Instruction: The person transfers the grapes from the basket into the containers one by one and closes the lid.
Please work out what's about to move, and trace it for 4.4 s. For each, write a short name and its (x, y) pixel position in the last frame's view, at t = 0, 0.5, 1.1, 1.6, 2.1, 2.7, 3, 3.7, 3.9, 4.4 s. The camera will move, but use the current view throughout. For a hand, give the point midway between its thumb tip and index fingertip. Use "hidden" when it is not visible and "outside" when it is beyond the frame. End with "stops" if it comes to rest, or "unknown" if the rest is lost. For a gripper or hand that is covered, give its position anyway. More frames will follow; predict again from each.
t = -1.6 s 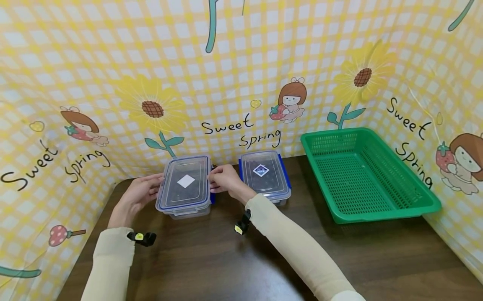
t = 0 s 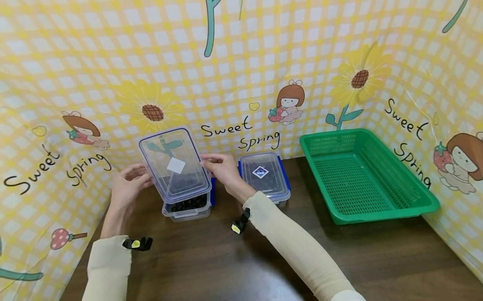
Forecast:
clear plastic lid with blue seal: (176, 166) (170, 163) (178, 178) (185, 184) (187, 185) stops
left hand: (146, 169) (145, 175) (151, 176) (153, 182) (162, 181) (164, 182) (165, 183) (166, 183) (165, 183) (166, 188)
right hand: (192, 159) (193, 157) (193, 171) (198, 175) (197, 179) stops

